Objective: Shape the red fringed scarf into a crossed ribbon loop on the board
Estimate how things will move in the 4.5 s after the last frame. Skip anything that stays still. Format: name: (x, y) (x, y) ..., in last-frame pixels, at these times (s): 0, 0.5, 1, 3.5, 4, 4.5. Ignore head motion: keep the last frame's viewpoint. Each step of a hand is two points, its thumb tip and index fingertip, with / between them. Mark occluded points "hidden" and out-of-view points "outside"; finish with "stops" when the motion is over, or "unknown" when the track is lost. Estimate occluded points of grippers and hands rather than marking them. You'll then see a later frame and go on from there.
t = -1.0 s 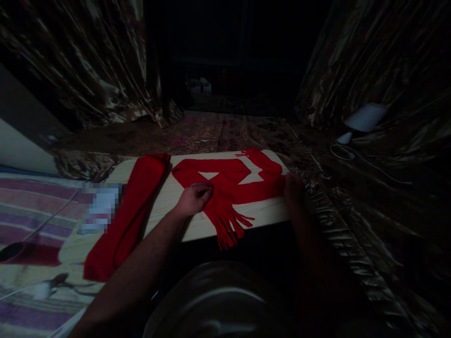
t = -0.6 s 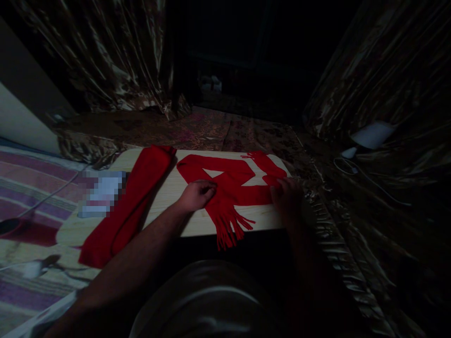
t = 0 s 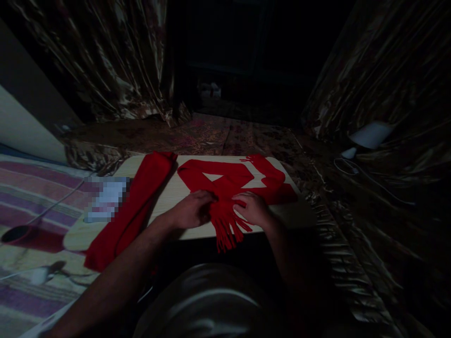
red fringed scarf: (230, 188) (231, 186) (229, 185) (222, 179) (218, 183) (219, 181)
left hand: (208, 215)/(219, 203) (212, 208)/(223, 199) (216, 209)/(223, 196) unknown
right hand: (235, 205)/(231, 200) (238, 202)/(236, 205) (237, 202)/(235, 204) (220, 200)/(210, 198) (217, 191)/(214, 170) (217, 192)/(212, 185)

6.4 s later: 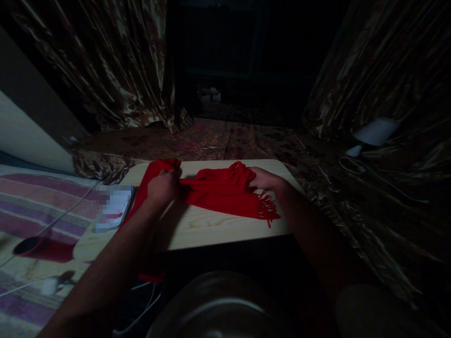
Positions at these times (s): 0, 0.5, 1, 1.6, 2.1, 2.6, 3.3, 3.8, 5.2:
red fringed scarf: (221, 191) (214, 181) (215, 190) (222, 201) (225, 200) (227, 204) (236, 205) (234, 205) (231, 205)
right hand: (244, 189)/(238, 183) (250, 196)/(250, 192) (245, 214)/(244, 213) (208, 183)/(203, 183) (216, 171)/(210, 170) (205, 190)/(195, 182) (205, 201)/(201, 199) (248, 179)/(246, 174) (270, 165)/(268, 160)

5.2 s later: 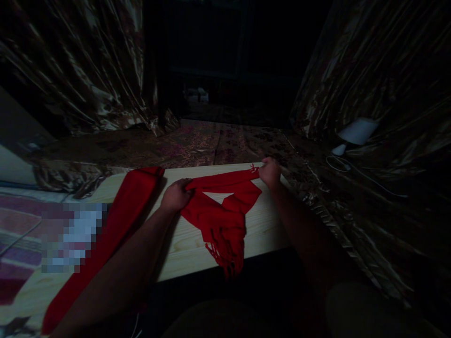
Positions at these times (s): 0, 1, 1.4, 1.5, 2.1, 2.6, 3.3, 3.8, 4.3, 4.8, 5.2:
red fringed scarf: (223, 215) (220, 207) (220, 205) (219, 205) (220, 205) (220, 205) (220, 205) (222, 205) (221, 204) stops
left hand: (192, 190)/(192, 180) (199, 195)/(200, 187) (175, 186)/(176, 184) (175, 186)/(174, 183) (177, 189)/(176, 184) (179, 191)/(179, 184) (180, 191)/(178, 185) (180, 191)/(180, 188) (181, 190)/(185, 185) (186, 190)/(185, 181) (180, 188)/(173, 174)
right hand: (263, 170)/(260, 164) (245, 182)/(246, 186) (265, 176)/(264, 178) (262, 177)/(261, 178) (261, 178)/(260, 180) (260, 178)/(259, 180) (254, 181)/(252, 179) (250, 187)/(245, 174) (250, 187)/(245, 172) (248, 184)/(241, 172) (246, 181)/(241, 178)

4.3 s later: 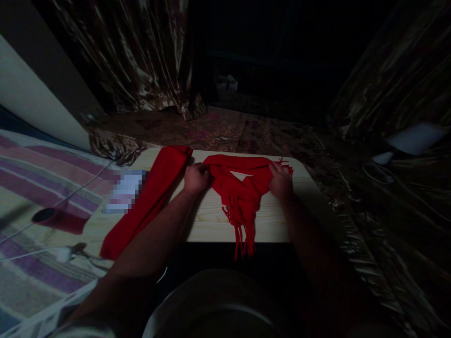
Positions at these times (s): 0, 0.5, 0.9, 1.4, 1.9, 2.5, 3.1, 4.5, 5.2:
red fringed scarf: (241, 191) (240, 189) (239, 188) (241, 189) (241, 189) (240, 186) (237, 196) (213, 187) (243, 183)
left hand: (207, 171)/(209, 167) (211, 171)/(210, 163) (206, 169)/(201, 155) (200, 166)/(198, 159) (212, 176)/(213, 171) (203, 167)/(204, 160) (209, 176)/(209, 171) (144, 144)/(158, 139) (229, 172)/(231, 169)
right hand: (272, 180)/(269, 164) (271, 176)/(266, 163) (270, 172)/(266, 169) (272, 175)/(268, 167) (272, 175)/(272, 165) (265, 160)/(265, 153) (226, 184)/(219, 171) (227, 196)/(227, 195) (242, 181)/(241, 182)

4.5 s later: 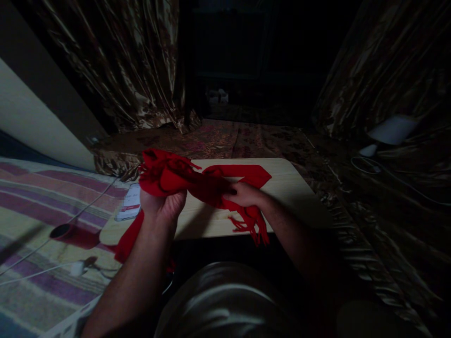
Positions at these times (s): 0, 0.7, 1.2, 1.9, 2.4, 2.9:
red fringed scarf: (210, 188) (233, 181) (234, 184) (235, 188) (240, 189) (244, 183)
left hand: (152, 157)/(163, 151) (221, 172)/(222, 170) unknown
right hand: (223, 196)/(224, 196) (233, 180)/(233, 181) unknown

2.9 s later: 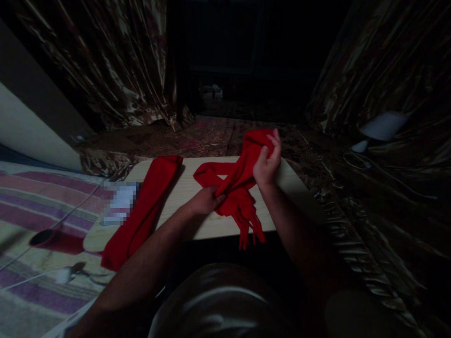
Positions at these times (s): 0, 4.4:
left hand: (226, 199)/(226, 196) (222, 184)/(221, 167)

